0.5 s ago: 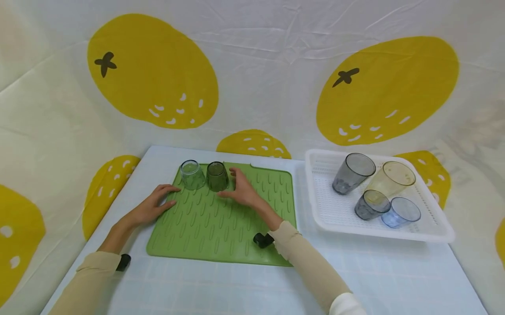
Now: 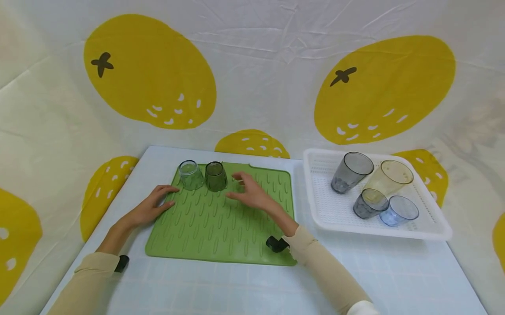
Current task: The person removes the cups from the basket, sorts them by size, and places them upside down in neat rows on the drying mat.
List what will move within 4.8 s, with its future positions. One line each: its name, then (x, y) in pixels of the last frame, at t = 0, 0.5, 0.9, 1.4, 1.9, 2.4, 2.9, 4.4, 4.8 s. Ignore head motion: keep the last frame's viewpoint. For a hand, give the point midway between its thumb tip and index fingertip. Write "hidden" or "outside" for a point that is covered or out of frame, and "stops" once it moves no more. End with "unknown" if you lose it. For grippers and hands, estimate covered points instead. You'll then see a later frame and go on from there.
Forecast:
short grey glass: (370, 204) (370, 204) (370, 204) (370, 204) (370, 204) (370, 204) (370, 204) (361, 205) (355, 206)
right hand: (228, 185) (235, 188) (253, 183) (277, 182) (303, 182) (331, 183) (355, 189) (363, 205) (354, 206)

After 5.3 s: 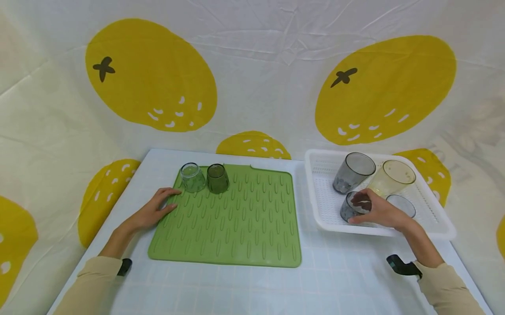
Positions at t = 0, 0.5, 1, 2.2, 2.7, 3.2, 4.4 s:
short grey glass: (356, 207) (358, 205) (353, 200) (338, 181) (318, 174) (297, 175) (258, 184)
left hand: (175, 201) (175, 201) (174, 198) (186, 179) (205, 172) (224, 169) (265, 174)
right hand: (353, 209) (353, 206) (347, 200) (331, 179) (312, 173) (292, 174) (255, 189)

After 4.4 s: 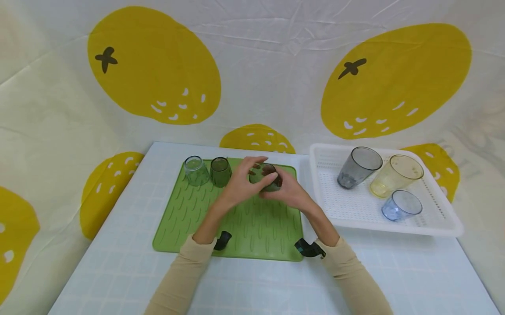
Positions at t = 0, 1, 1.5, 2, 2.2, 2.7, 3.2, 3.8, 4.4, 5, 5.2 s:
short grey glass: (266, 178) (267, 179) (267, 177) (266, 175) (265, 174) (259, 171) (255, 169) (253, 170) (248, 172) (244, 174) (245, 174)
left hand: (270, 168) (259, 168) (253, 171) (251, 176) (250, 177) (236, 181) (219, 184) (202, 190) (188, 191) (182, 191) (182, 191)
right hand: (259, 183) (262, 181) (264, 174) (262, 169) (259, 168) (253, 167) (249, 164) (246, 166) (242, 170) (237, 173) (237, 173)

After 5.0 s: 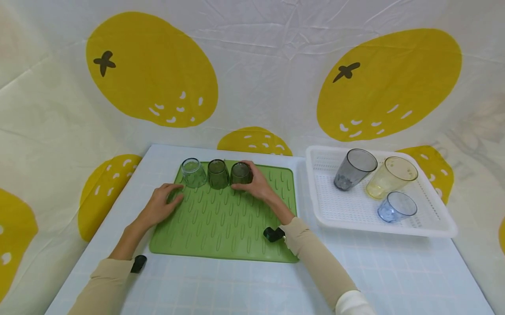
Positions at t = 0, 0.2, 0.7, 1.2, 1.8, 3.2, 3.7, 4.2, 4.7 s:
right hand: (234, 174) (234, 175) (238, 176) (245, 177) (255, 175) (327, 177) (364, 177) (393, 186) (398, 198)

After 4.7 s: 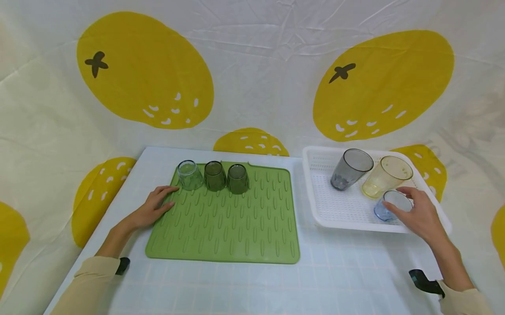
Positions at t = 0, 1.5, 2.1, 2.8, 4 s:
short blue glass: (393, 206) (394, 204) (392, 200) (383, 193) (340, 178)
right hand: (394, 198) (395, 204) (389, 198) (374, 187) (331, 175)

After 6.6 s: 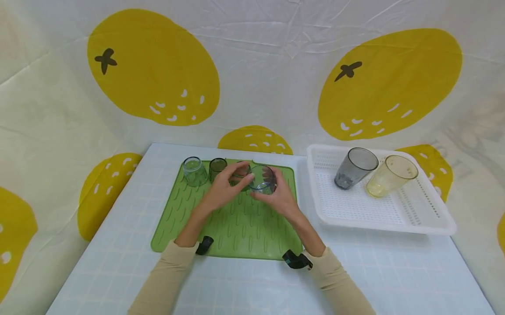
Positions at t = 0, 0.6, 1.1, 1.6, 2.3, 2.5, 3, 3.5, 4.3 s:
short blue glass: (261, 179) (254, 183) (257, 185) (261, 183) (265, 179) (267, 178) (271, 172) (272, 171) (269, 173)
left hand: (250, 172) (259, 175) (257, 174) (252, 176) (250, 186) (247, 187) (231, 186) (215, 187) (188, 188)
right hand: (257, 181) (249, 186) (251, 188) (260, 182) (261, 175) (261, 174) (267, 167) (269, 165) (265, 168)

